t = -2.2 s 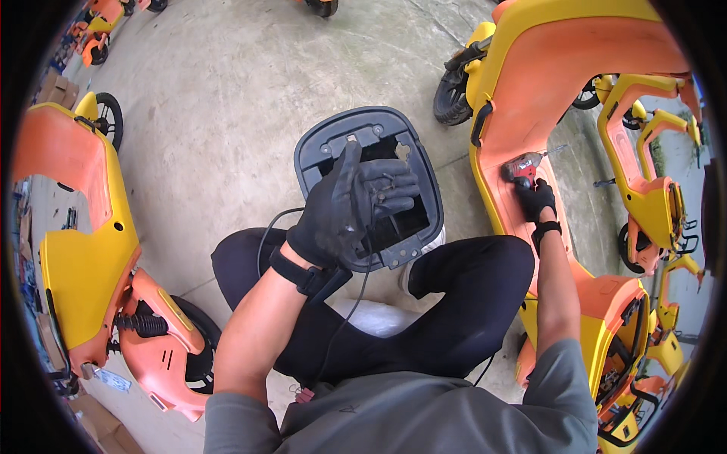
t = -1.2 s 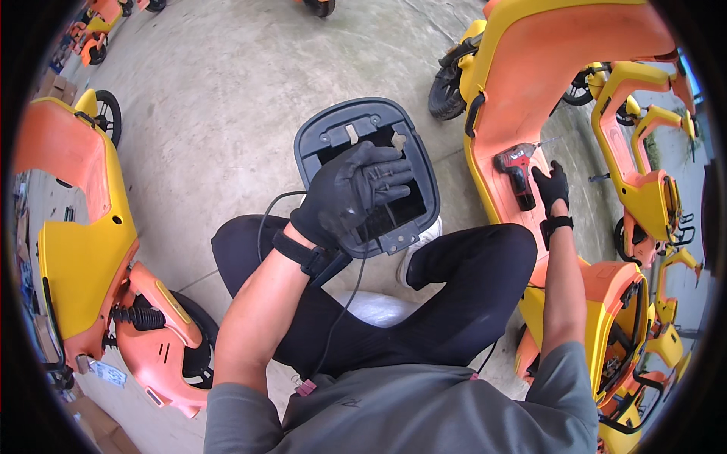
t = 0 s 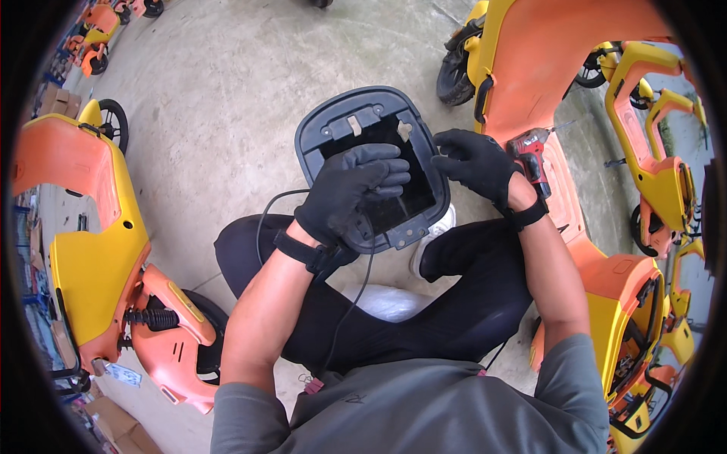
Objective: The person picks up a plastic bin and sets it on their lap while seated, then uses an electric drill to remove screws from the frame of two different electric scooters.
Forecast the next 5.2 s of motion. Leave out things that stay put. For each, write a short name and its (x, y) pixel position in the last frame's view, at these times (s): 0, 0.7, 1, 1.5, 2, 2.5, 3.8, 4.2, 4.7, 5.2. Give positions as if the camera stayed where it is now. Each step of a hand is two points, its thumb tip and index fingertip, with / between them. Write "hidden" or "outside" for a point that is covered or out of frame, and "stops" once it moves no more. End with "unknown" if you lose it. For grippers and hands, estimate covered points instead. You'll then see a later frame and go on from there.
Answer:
black plastic bin: (374, 169) (374, 169) (373, 170) (372, 170) (371, 171) (245, 119) (185, 146) (179, 148) stops
left hand: (385, 162)/(394, 151) (375, 161)/(375, 138) (359, 137)/(381, 139) (315, 101)/(295, 118) (326, 115)/(301, 127) (187, 135)/(182, 145) (155, 170)/(154, 156) (117, 185)/(115, 168) (270, 302)/(271, 307) (330, 323)/(327, 332)
right hand: (436, 163)/(439, 142) (433, 167)/(438, 149) (431, 165)/(440, 148) (436, 176)/(448, 159) (451, 163)/(461, 150) (518, 131)/(513, 125) (528, 176)/(548, 158) (528, 175)/(546, 155) (523, 166)/(545, 153) (484, 293)/(483, 290)

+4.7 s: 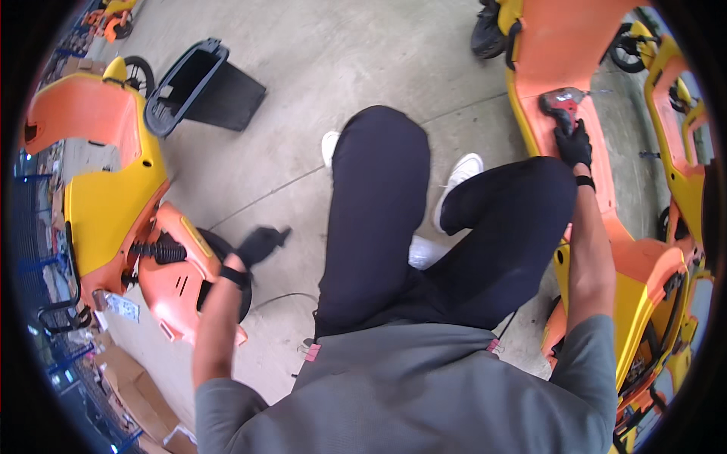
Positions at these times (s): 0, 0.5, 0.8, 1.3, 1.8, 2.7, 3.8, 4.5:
stool wrapped in white plastic: (425, 252) (425, 252) (407, 249) (403, 226) (349, 120) (360, 123) stops
left hand: (280, 240)/(280, 245) (342, 270)/(337, 279) (352, 272)/(348, 281) (323, 258)/(319, 267) (259, 127)/(252, 134) (284, 92)/(279, 95) (517, 44)/(513, 33) (531, 77)/(523, 49)
right hand: (556, 127)/(579, 118) (504, 258)/(504, 256) (490, 296)/(489, 296) (515, 300)/(512, 304) (471, 280)/(466, 285) (483, 259)/(478, 258) (550, 120)/(526, 102) (535, 87)/(533, 86)

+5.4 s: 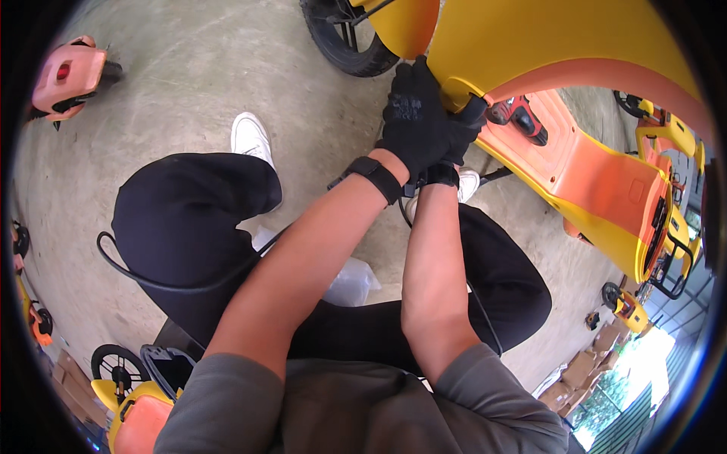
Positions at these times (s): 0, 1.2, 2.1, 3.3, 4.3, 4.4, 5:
red and gray electric drill: (518, 115) hidden hidden (552, 420) (427, 393) (425, 392) (420, 380)
left hand: (477, 115)/(440, 64) (471, 147)/(419, 116) (441, 141)/(446, 148) (426, 116)/(431, 129) (423, 82)/(425, 93) (423, 81)/(424, 95) (427, 90)/(425, 104)
right hand: (445, 90)/(465, 87) (451, 132)/(454, 117) (528, 143)/(535, 133) (509, 436)/(541, 375) (425, 372)/(453, 346) (423, 370)/(451, 345) (419, 360)/(441, 330)

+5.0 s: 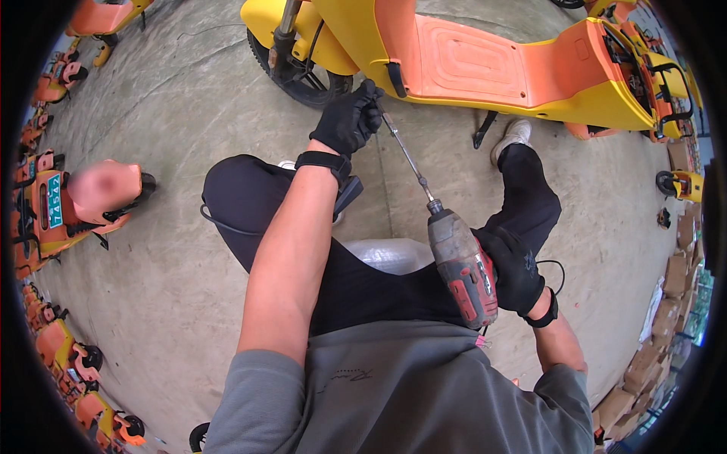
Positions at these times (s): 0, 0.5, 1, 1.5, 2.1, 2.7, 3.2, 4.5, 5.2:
red and gray electric drill: (463, 268) (464, 266) (455, 270) (452, 271) (429, 256) (407, 235) (404, 226) (405, 221) (406, 220)
left hand: (368, 82)/(375, 92) (369, 86)/(375, 93) (373, 81)/(380, 94) (370, 75)/(384, 90) (378, 79)/(385, 86) (400, 89)/(404, 92) (406, 88)/(409, 90) (368, 66)/(371, 54) (366, 68)/(369, 55)
right hand: (473, 275)/(472, 233) (472, 274)/(470, 230) (466, 277)/(465, 235) (455, 282)/(458, 244) (449, 265)/(444, 230) (425, 249)/(426, 222) (422, 243)/(423, 211) (420, 238)/(421, 213) (419, 235)/(420, 210)

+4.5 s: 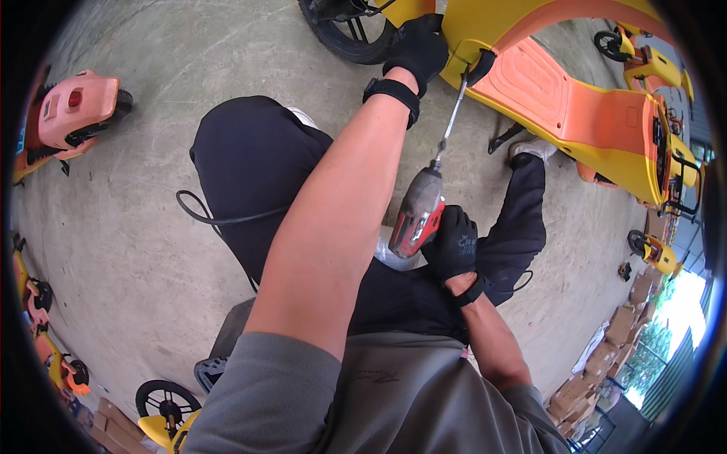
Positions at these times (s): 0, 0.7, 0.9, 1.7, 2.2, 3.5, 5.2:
red and gray electric drill: (418, 213) (419, 212) (419, 212) (417, 212) (417, 213) (404, 226) (532, 139)
left hand: (439, 38)/(444, 27) (438, 39)/(445, 27) (438, 41)/(443, 27) (437, 40)/(443, 26) (437, 41)/(442, 27) (426, 46)/(427, 30) outside
right hand: (429, 235)/(439, 211) (428, 232)/(439, 207) (427, 228)/(438, 204) (426, 233)/(435, 211) (427, 234)/(436, 212) (419, 249)/(427, 215) (514, 206)/(494, 148)

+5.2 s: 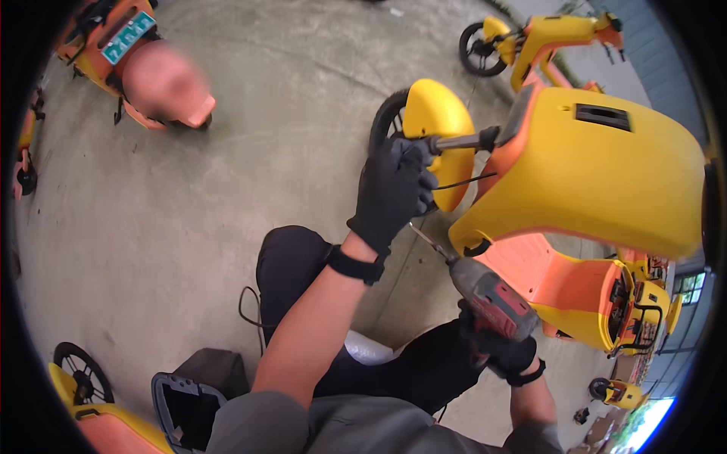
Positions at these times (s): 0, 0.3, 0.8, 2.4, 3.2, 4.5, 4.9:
red and gray electric drill: (495, 301) (441, 254) (365, 198) (464, 12) (454, 64) (525, 48) (541, 72)
left hand: (429, 149)/(428, 162) (389, 124)/(391, 128) (259, 153)/(267, 158) outside (482, 13)/(483, 19) (607, 208)/(604, 207) (603, 198)/(596, 199)
right hand: (473, 338)/(470, 303) (431, 284)/(429, 257) (355, 217)/(368, 231) outside/(438, 3) (442, 38)/(430, 39) (528, 52)/(528, 59) (549, 75)/(545, 83)

